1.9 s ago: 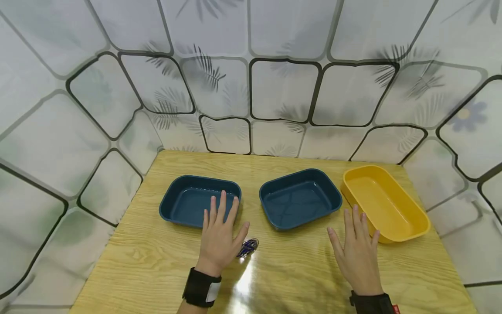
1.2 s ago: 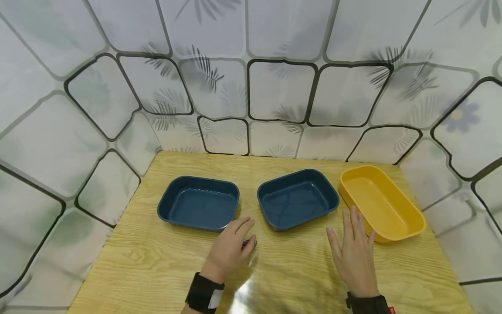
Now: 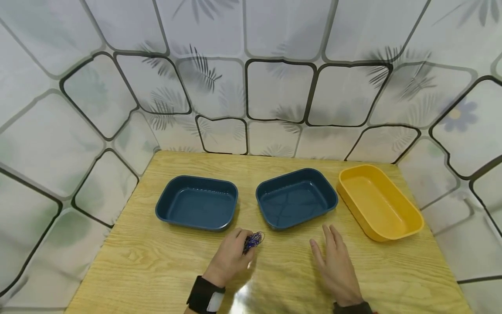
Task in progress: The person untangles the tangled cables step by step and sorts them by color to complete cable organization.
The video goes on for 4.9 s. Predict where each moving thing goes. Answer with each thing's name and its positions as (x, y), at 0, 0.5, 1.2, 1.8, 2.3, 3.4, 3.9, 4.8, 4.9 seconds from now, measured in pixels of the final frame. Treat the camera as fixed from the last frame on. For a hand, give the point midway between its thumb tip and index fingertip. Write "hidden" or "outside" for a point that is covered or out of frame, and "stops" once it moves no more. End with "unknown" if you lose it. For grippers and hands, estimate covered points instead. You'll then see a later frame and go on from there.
tangled bundle of colored cables: (253, 241) (263, 239) (273, 238) (281, 242) (292, 240) (301, 241) (299, 243) (309, 239) (311, 237)
left hand: (254, 241) (264, 240) (274, 241) (284, 247) (284, 244) (293, 241) (289, 240) (277, 235) (278, 235)
right hand: (318, 232) (313, 235) (289, 236) (280, 239) (291, 233) (296, 237) (294, 240) (303, 235) (306, 234)

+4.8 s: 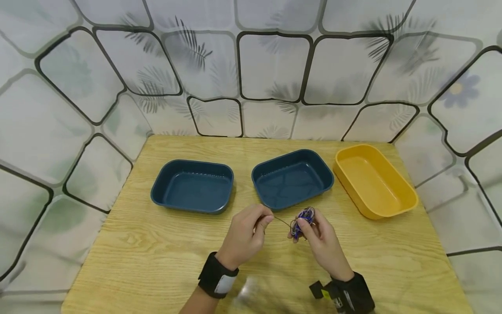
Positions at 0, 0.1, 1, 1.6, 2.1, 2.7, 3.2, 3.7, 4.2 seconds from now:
tangled bundle of colored cables: (304, 222) (306, 221) (333, 215) (341, 216) (345, 217) (377, 227) (367, 223) (351, 222) (346, 222)
thin brown cable: (282, 222) (284, 221) (286, 222) (291, 223) (292, 222) (253, 212) (216, 191) (191, 189) (187, 192)
left hand: (272, 219) (273, 219) (259, 224) (262, 228) (259, 224) (229, 218) (199, 194) (172, 193) (159, 197)
right hand: (298, 218) (301, 217) (329, 208) (341, 207) (346, 209) (380, 218) (366, 215) (351, 213) (345, 213)

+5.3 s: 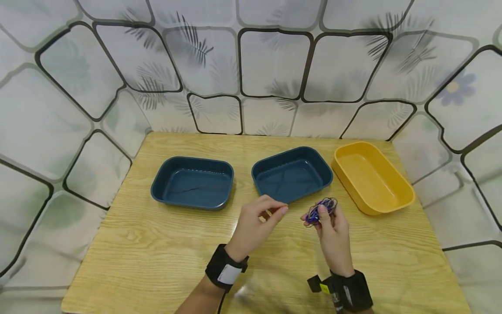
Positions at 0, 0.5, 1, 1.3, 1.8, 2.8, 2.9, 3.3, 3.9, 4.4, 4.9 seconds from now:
tangled bundle of colored cables: (321, 211) (306, 218) (309, 219) (314, 218) (325, 216) (363, 222) (367, 223) (359, 222) (344, 222) (338, 222) (335, 221)
thin brown cable: hidden hidden (289, 225) (290, 216) (291, 214) (240, 181) (236, 178) (235, 190) (203, 188) (199, 187) (195, 190)
left hand: (286, 209) (297, 219) (285, 215) (279, 210) (270, 212) unknown
right hand: (318, 204) (302, 213) (304, 216) (310, 214) (323, 210) unknown

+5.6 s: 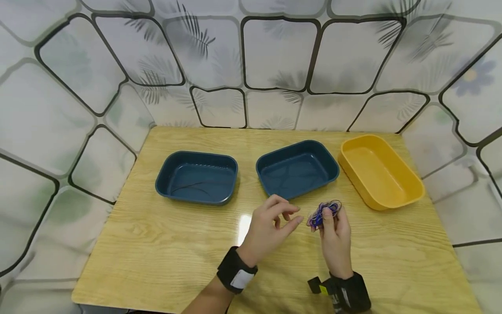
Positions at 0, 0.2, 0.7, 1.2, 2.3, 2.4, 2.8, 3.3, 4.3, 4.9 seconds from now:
tangled bundle of colored cables: (324, 215) (318, 215) (312, 218) (312, 216) (341, 215) (339, 215) (333, 215) (329, 215) (348, 218) (351, 218)
long thin brown cable: hidden hidden hidden hidden (278, 201) (278, 201) (268, 198) (266, 198) (221, 180) (198, 179)
left hand: (299, 215) (308, 219) (305, 218) (298, 214) (243, 198) (240, 197) (230, 191) (223, 187) (173, 180) (145, 181)
right hand: (323, 209) (315, 211) (307, 212) (310, 210) (342, 207) (341, 207) (333, 208) (329, 207) (346, 212) (351, 212)

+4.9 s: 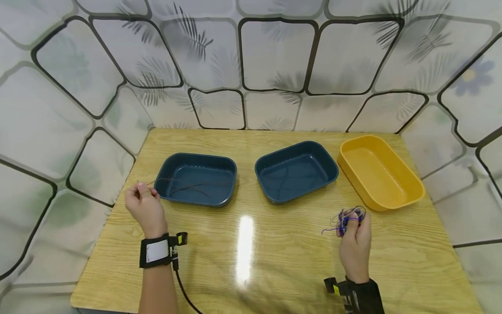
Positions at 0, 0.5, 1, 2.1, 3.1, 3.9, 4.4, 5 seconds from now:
tangled bundle of colored cables: (350, 220) (346, 218) (348, 218) (329, 215) (314, 216) (308, 221) (308, 223) (325, 225)
long thin brown cable: (196, 181) (186, 167) (206, 175) (225, 177) stops
thin brown cable: hidden hidden hidden hidden hidden (288, 213) (279, 208) (240, 181)
left hand: (143, 184) (132, 186) (157, 182) (275, 194) (300, 213) (279, 200) (267, 192) (228, 177)
right hand: (350, 213) (346, 213) (348, 213) (329, 209) (314, 209) (307, 213) (309, 215) (324, 218)

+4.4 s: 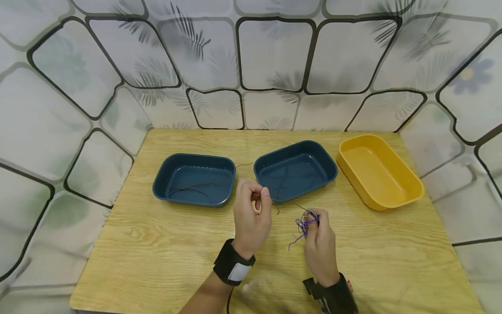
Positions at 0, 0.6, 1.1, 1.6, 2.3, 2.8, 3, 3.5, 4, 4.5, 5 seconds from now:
tangled bundle of colored cables: (307, 222) (324, 225) (337, 222) (334, 221) (334, 221) (335, 219) (335, 218) (324, 217) (320, 217) (325, 215) (333, 214)
thin brown cable: (277, 208) (238, 182) (222, 171) (204, 184) (201, 185) stops
left hand: (266, 192) (227, 177) (189, 174) (171, 179) (169, 182) (193, 176) (228, 183) (302, 234) (303, 236) (298, 237) (291, 240)
right hand: (308, 215) (323, 217) (337, 215) (334, 214) (333, 212) (335, 212) (334, 211) (322, 209) (319, 209) (323, 207) (335, 206)

